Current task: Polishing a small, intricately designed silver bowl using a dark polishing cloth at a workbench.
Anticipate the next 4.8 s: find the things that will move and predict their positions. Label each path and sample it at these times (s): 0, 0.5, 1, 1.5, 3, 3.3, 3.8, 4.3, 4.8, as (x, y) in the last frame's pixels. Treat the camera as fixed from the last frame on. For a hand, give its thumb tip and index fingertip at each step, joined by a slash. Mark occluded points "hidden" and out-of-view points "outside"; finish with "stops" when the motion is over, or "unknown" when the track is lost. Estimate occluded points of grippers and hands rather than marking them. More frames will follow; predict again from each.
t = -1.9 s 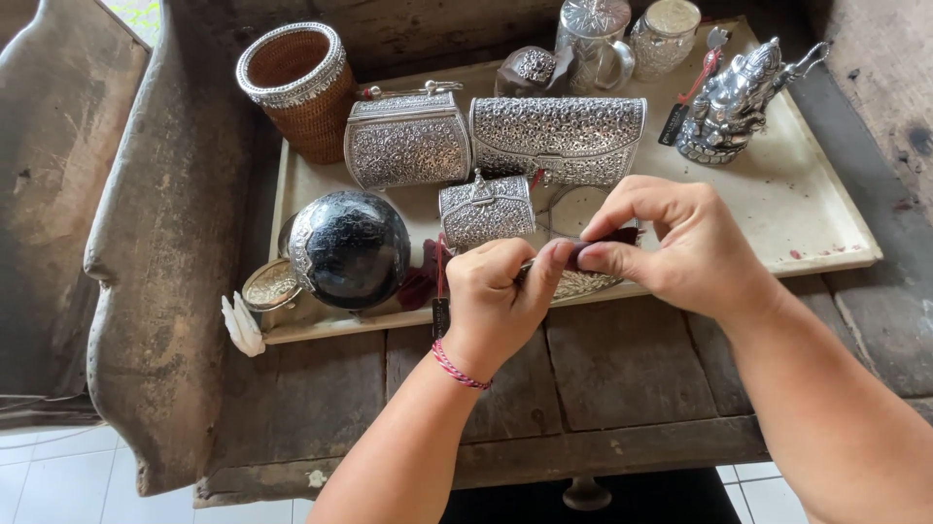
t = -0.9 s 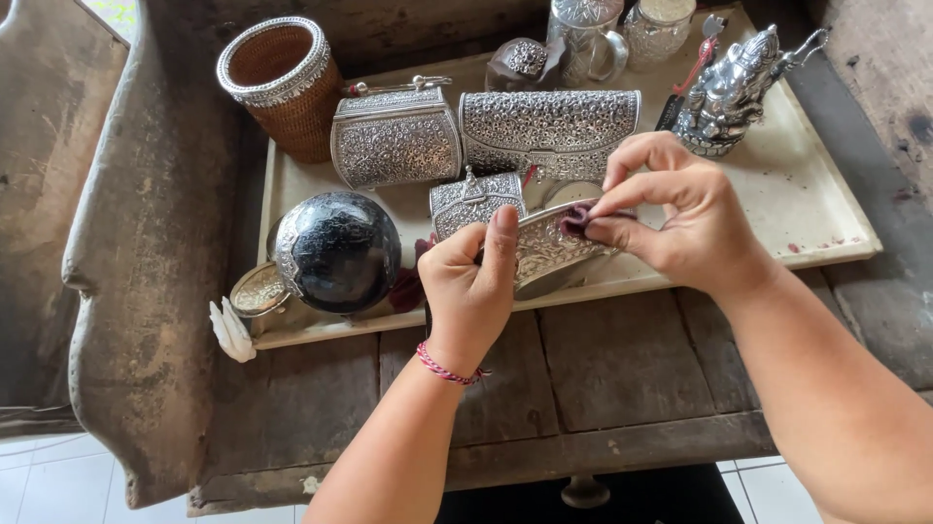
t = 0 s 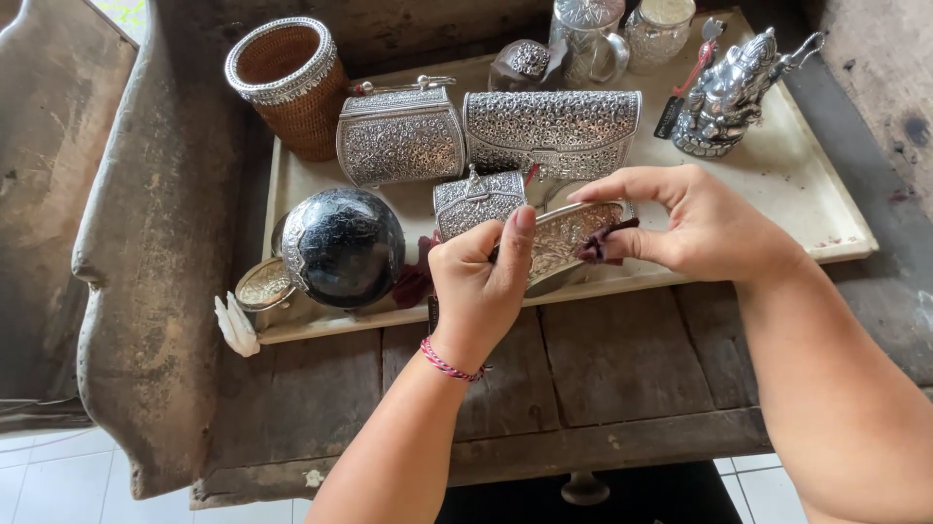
small maroon polishing cloth: (601, 243) (612, 225) (621, 243) (612, 234) (584, 233) (587, 228) (605, 221) (612, 232) (583, 248)
left hand: (527, 219)/(493, 278) (534, 225)/(489, 278) (538, 226)/(506, 283) (527, 215)/(502, 277) (513, 205)/(501, 271) (513, 207)/(506, 270) (524, 214)/(509, 278) (507, 211)/(492, 274) (544, 237)/(520, 276)
right hand: (601, 248)/(573, 202) (609, 227)/(598, 209) (609, 262)/(604, 233) (605, 246)/(602, 223) (573, 250)/(575, 206) (579, 238)/(579, 186) (592, 236)/(588, 202) (606, 237)/(603, 220) (583, 251)/(584, 242)

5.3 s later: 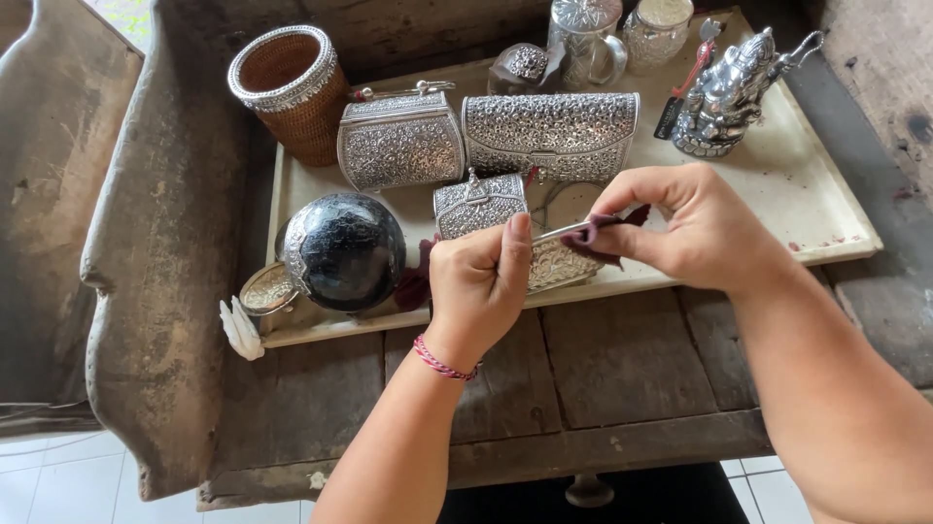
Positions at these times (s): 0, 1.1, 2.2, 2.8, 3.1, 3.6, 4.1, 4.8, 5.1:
small embossed silver bowl: (558, 259) (557, 267) (566, 247) (556, 242) (558, 234) (567, 255) (563, 259) (545, 266) (546, 267)
small maroon polishing cloth: (595, 239) (569, 249) (571, 262) (581, 238) (625, 224) (583, 266) (573, 249) (598, 261) (601, 258)
left hand: (518, 225)/(497, 283) (521, 221)/(496, 282) (497, 211)/(502, 275) (493, 208)/(486, 266) (488, 202)/(500, 256) (534, 231)/(522, 291) (520, 227)/(506, 287) (489, 230)/(474, 284) (492, 231)/(477, 274)
right hand: (588, 243)/(585, 232) (558, 260)/(581, 255) (553, 284)/(569, 256) (585, 253)/(582, 232) (629, 224)/(609, 217) (555, 292)/(571, 261) (553, 264)/(572, 262) (592, 282)/(573, 233) (596, 266)/(593, 260)

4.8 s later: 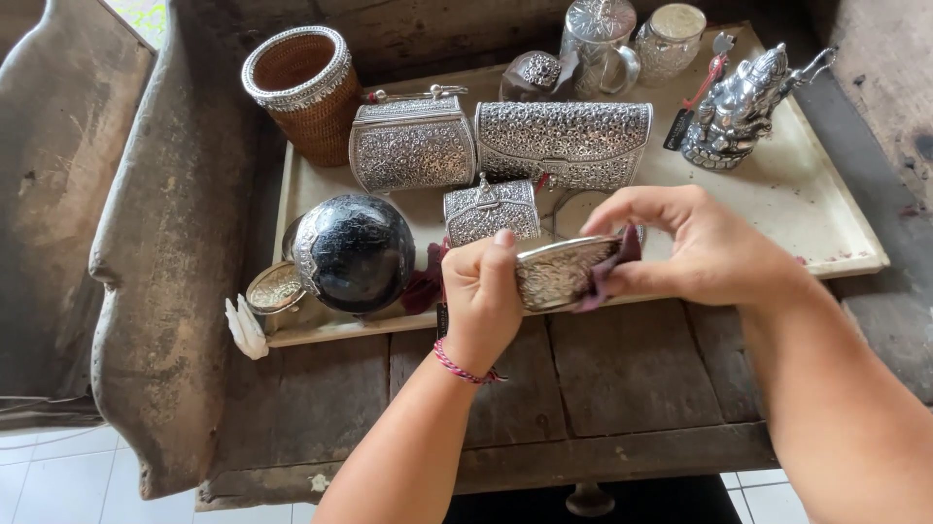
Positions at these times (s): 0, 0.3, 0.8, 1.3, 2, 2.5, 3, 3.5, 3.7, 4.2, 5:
small embossed silver bowl: (557, 274) (558, 275) (564, 281) (569, 277) (551, 255) (559, 267) (556, 260) (562, 254) (545, 257) (544, 259) (570, 272)
small maroon polishing cloth: (609, 269) (613, 267) (578, 261) (563, 281) (592, 245) (607, 261) (613, 254) (625, 218) (573, 229) (581, 241) (625, 249)
left hand: (502, 235)/(485, 289) (504, 237)/(489, 280) (531, 237)/(521, 296) (545, 242)/(506, 290) (510, 218)/(479, 277) (519, 231)/(483, 287) (503, 222)/(474, 277) (497, 218)/(469, 273) (500, 214)/(472, 273) (511, 221)/(486, 282) (529, 240)/(497, 298)
right hand: (603, 290)/(585, 241) (608, 274)/(605, 269) (580, 272)/(586, 259) (572, 284)/(581, 276) (584, 252)/(586, 204) (597, 255)/(586, 233) (606, 248)/(598, 209) (619, 207)/(620, 193) (567, 257)/(576, 245) (574, 267)/(569, 217) (617, 256)/(607, 244)

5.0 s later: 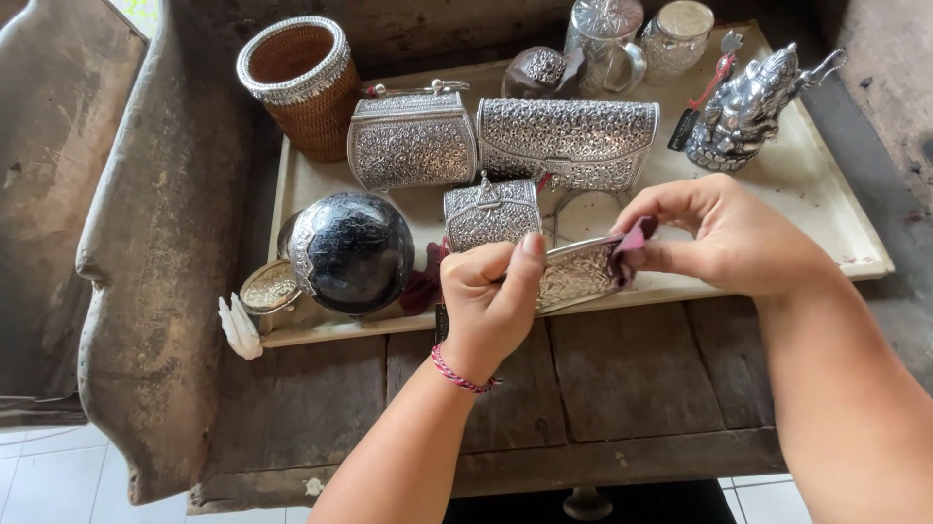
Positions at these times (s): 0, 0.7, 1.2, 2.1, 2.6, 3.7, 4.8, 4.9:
small embossed silver bowl: (574, 274) (556, 252) (549, 235) (547, 238) (551, 244) (574, 277) (575, 257) (567, 256)
small maroon polishing cloth: (630, 250) (595, 244) (574, 257) (596, 253) (590, 230) (576, 250) (632, 249) (616, 249)
left hand: (533, 240)/(499, 299) (503, 220)/(488, 283) (488, 204)/(491, 274) (472, 201)/(464, 270) (504, 215)/(494, 281) (528, 243)/(490, 294) (535, 226)/(492, 285) (533, 222)/(493, 279)
right hand: (621, 257)/(611, 245) (577, 264)/(575, 215) (548, 275)/(561, 177) (576, 276)/(604, 119) (579, 243)/(645, 90) (564, 273)/(561, 163) (619, 264)/(612, 231) (597, 280)/(591, 231)

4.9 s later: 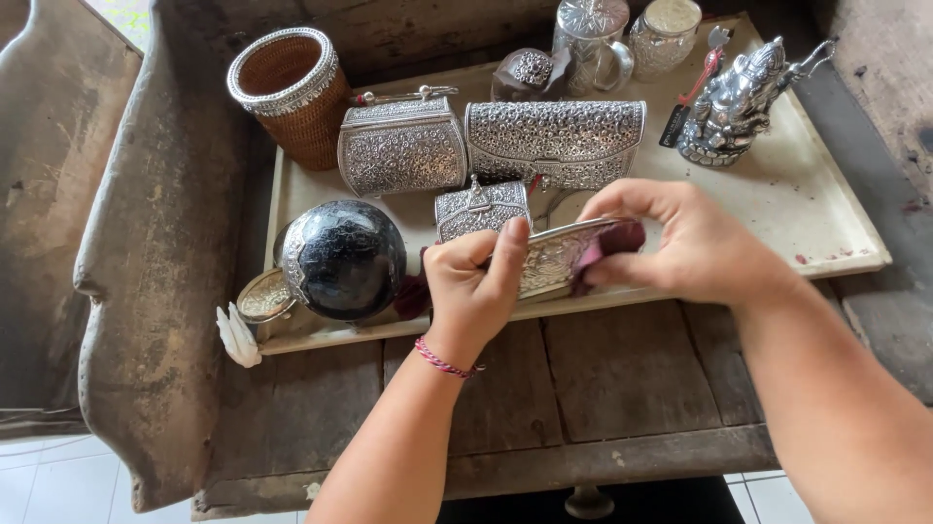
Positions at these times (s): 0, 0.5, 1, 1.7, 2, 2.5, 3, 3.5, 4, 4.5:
small embossed silver bowl: (554, 259) (553, 262) (568, 259) (548, 257) (571, 259) (571, 274) (575, 262) (574, 265) (578, 263) (560, 262)
small maroon polishing cloth: (605, 250) (615, 239) (632, 227) (581, 249) (562, 277) (574, 266) (555, 294) (572, 283) (569, 281) (591, 270)
left hand: (519, 226)/(481, 284) (512, 225)/(473, 284) (522, 227)/(485, 284) (518, 221)/(481, 284) (546, 237)/(513, 295) (546, 238)/(498, 293) (541, 236)/(497, 293) (544, 241)/(492, 294) (547, 241)/(494, 294) (518, 227)/(472, 281)
right hand: (587, 282)/(579, 233) (599, 247)/(599, 236) (616, 229)/(620, 217) (595, 260)/(599, 203) (569, 280)/(564, 236) (586, 269)/(590, 246) (564, 297)/(575, 253) (563, 299)/(566, 248) (578, 289)/(591, 261) (598, 276)/(596, 243)

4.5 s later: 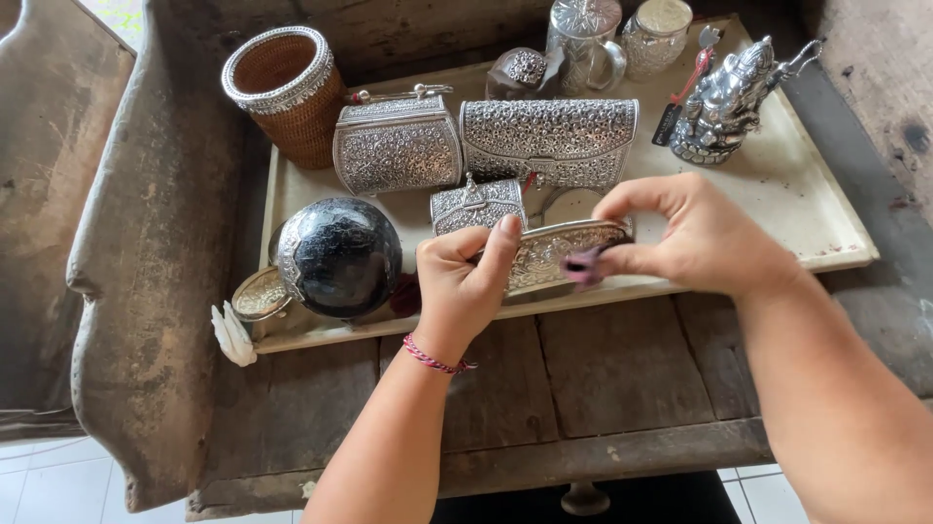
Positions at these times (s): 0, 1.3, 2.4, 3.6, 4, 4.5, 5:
small embossed silver bowl: (554, 256) (547, 254) (544, 253) (571, 255) (581, 257) stops
small maroon polishing cloth: (585, 265) (554, 285) (553, 241) (570, 283) (558, 275) stops
left hand: (512, 222)/(467, 277) (502, 212)/(488, 270) (503, 212)/(496, 268) (534, 258)/(507, 298) (537, 284)/(520, 301) (537, 280)/(524, 308) (533, 272)/(505, 303)
right hand: (592, 270)/(589, 238) (558, 297)/(571, 261) (562, 263)/(583, 250) (574, 297)/(570, 243) (557, 286)/(556, 230) (553, 290)/(554, 243) (554, 288)/(554, 242)

